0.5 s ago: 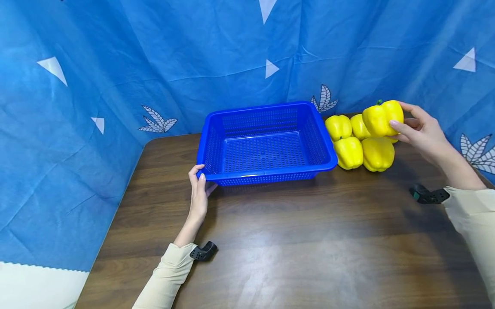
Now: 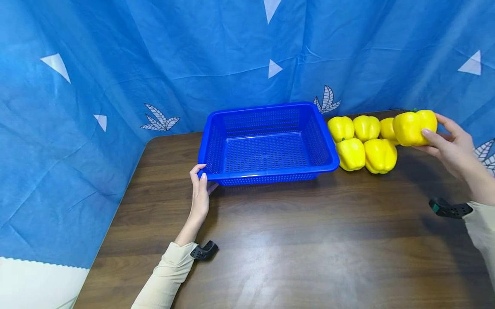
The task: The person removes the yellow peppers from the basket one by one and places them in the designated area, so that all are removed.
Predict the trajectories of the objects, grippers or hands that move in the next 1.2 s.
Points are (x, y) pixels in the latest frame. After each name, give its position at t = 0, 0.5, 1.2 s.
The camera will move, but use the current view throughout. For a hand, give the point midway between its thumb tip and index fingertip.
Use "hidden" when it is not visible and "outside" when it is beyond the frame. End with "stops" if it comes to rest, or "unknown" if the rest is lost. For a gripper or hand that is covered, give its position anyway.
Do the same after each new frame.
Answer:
yellow bell pepper: (415, 128) (424, 138) (418, 150)
right hand: (427, 122) (438, 130) (433, 140)

